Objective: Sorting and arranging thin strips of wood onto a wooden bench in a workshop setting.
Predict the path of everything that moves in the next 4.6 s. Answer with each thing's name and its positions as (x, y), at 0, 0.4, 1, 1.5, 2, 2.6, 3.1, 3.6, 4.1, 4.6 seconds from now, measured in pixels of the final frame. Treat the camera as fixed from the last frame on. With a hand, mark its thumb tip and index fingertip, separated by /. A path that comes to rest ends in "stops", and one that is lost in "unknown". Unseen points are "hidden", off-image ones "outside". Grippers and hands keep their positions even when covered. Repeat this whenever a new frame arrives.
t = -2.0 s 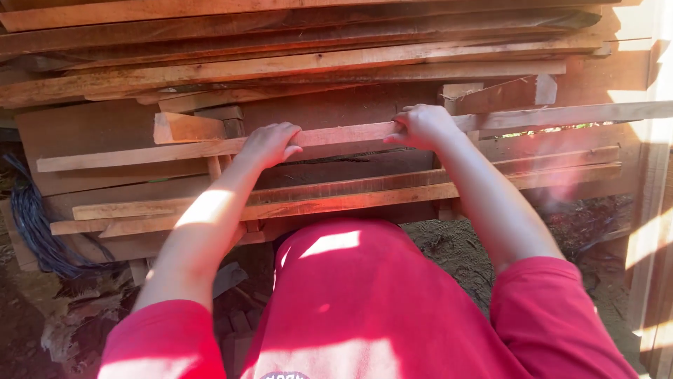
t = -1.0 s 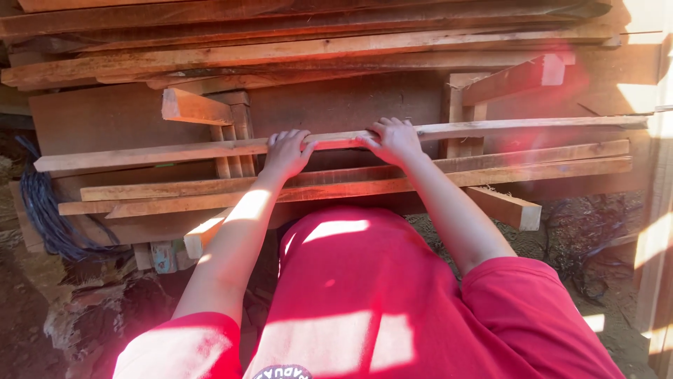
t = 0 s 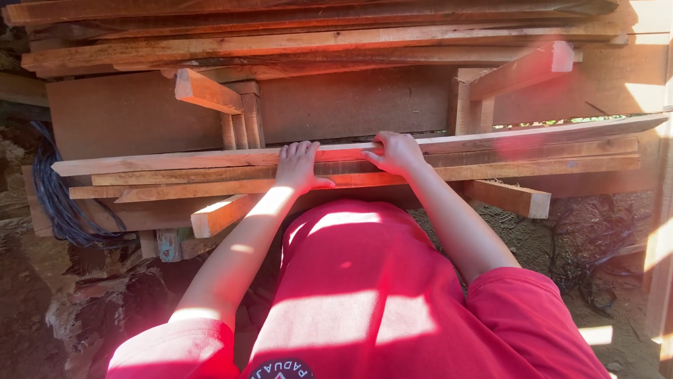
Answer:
left hand: (332, 186)/(317, 145) (328, 185)/(314, 158) (324, 190)/(317, 154) (327, 189)/(318, 156) (328, 179)/(317, 160) (329, 179)/(320, 160) (330, 179)/(319, 161) (328, 179)/(322, 159) stops
right hand: (366, 155)/(376, 145) (366, 168)/(376, 154) (360, 167)/(363, 152) (361, 164)/(367, 152) (363, 168)/(368, 156) (357, 173)/(355, 153) (355, 172)/(355, 153) (354, 169)/(358, 156) (357, 187)/(357, 150) (354, 170)/(357, 156)

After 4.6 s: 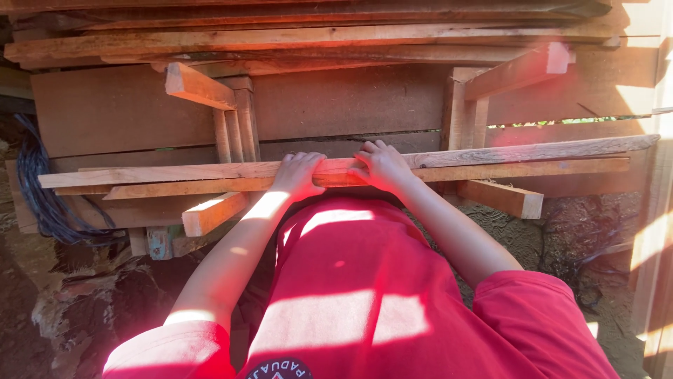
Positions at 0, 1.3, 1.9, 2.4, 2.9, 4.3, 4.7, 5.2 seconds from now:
knotted golden-brown wood strip: (321, 36) (321, 36) (334, 45) (347, 31) (359, 104) (344, 123) (345, 149) (340, 144)
left hand: (322, 191)/(324, 159) (293, 74)/(278, 45) (280, 62)/(273, 38) (268, 49)/(266, 31) (293, 125)/(283, 106) (322, 128)/(313, 118) (324, 152)/(315, 143) (328, 150)/(315, 129)
right hand: (353, 172)/(357, 157) (379, 71)/(397, 40) (390, 51)/(395, 27) (403, 47)/(443, 33) (423, 119)/(443, 95) (374, 123)/(377, 116) (373, 143)/(378, 141) (353, 147)/(361, 139)

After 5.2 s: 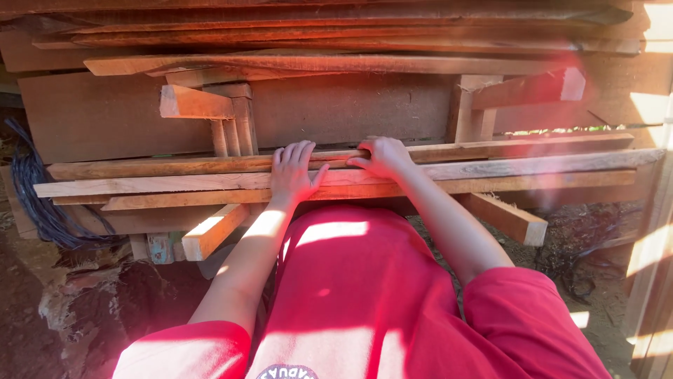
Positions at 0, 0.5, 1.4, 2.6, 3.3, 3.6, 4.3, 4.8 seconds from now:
knotted golden-brown wood strip: (339, 159) (342, 150) (336, 152) (342, 160) (348, 169) (342, 166) stops
left hand: (326, 166)/(313, 144) (328, 166)/(317, 143) (322, 163)/(317, 145) (322, 169)/(315, 153) (329, 163)/(312, 171) (330, 158)/(312, 173) (280, 13)/outside outside
right hand: (352, 163)/(361, 152) (355, 154)/(369, 142) (354, 154)/(362, 148) (354, 158)/(366, 148) (349, 175)/(369, 169) (350, 160)/(365, 162) (413, 11)/outside outside

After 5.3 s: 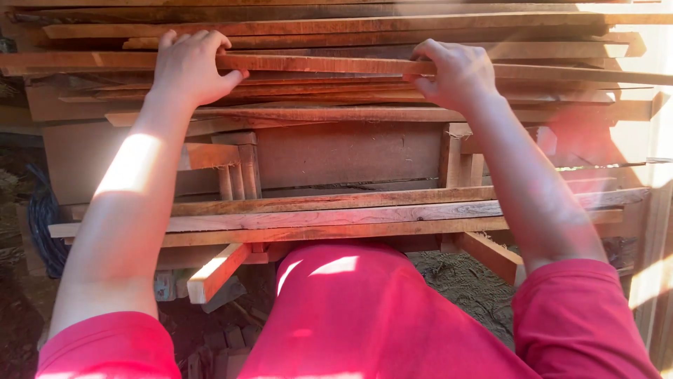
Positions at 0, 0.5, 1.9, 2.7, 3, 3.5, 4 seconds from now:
reddish-brown wood strip: (336, 65) (358, 191) (357, 167) (362, 185) stops
left hand: (244, 71)/(224, 48) (286, 200)/(266, 209) (343, 222)/(327, 168) (329, 241)/(333, 206) stops
right hand: (409, 73)/(424, 56) (427, 194)/(432, 179) (340, 171)/(348, 159) (345, 189)/(352, 180) (348, 190)/(357, 175) (347, 190)/(351, 179) (345, 190)/(349, 176)

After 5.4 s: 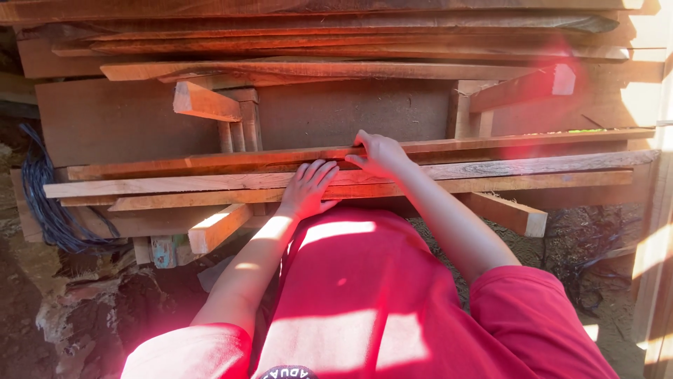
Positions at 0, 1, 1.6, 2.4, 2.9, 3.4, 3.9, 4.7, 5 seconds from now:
reddish-brown wood strip: (368, 151) (365, 156) (362, 157) (367, 158) (364, 159) (360, 158) (361, 159) (356, 158) (355, 158)
left hand: (335, 201)/(338, 167) (332, 201)/(329, 162) (333, 200)/(329, 160) (333, 197)/(333, 151) (334, 198)/(334, 151) (333, 196)/(336, 151) (330, 199)/(335, 148) (328, 202)/(330, 153) (327, 200)/(328, 152)
right hand: (349, 159)/(359, 145) (355, 168)/(355, 150) (354, 167)/(353, 150) (352, 163)/(365, 152) (355, 171)/(366, 159) (350, 172)/(370, 158) (351, 170)/(362, 151) (352, 202)/(349, 152) (348, 202)/(347, 152)

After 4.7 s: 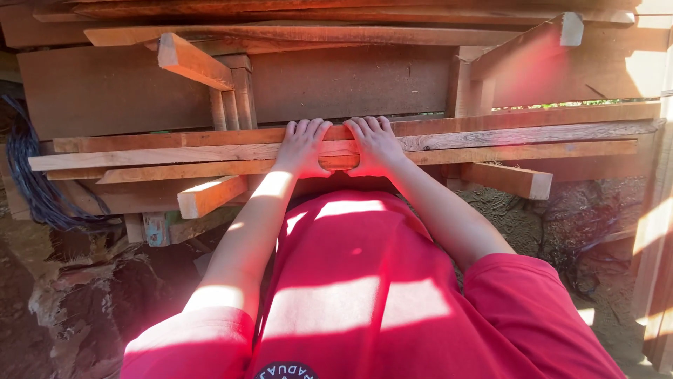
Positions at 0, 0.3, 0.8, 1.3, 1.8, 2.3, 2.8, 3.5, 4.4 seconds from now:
left hand: (327, 174)/(329, 123) (326, 173)/(327, 122) (335, 143)/(322, 128) (300, 61)/(289, 22) (305, 15)/(298, 11) outside outside outside outside
right hand: (352, 174)/(348, 121) (347, 173)/(346, 121) (354, 142)/(355, 123) (405, 62)/(414, 25) (401, 30)/(406, 8) outside outside outside outside

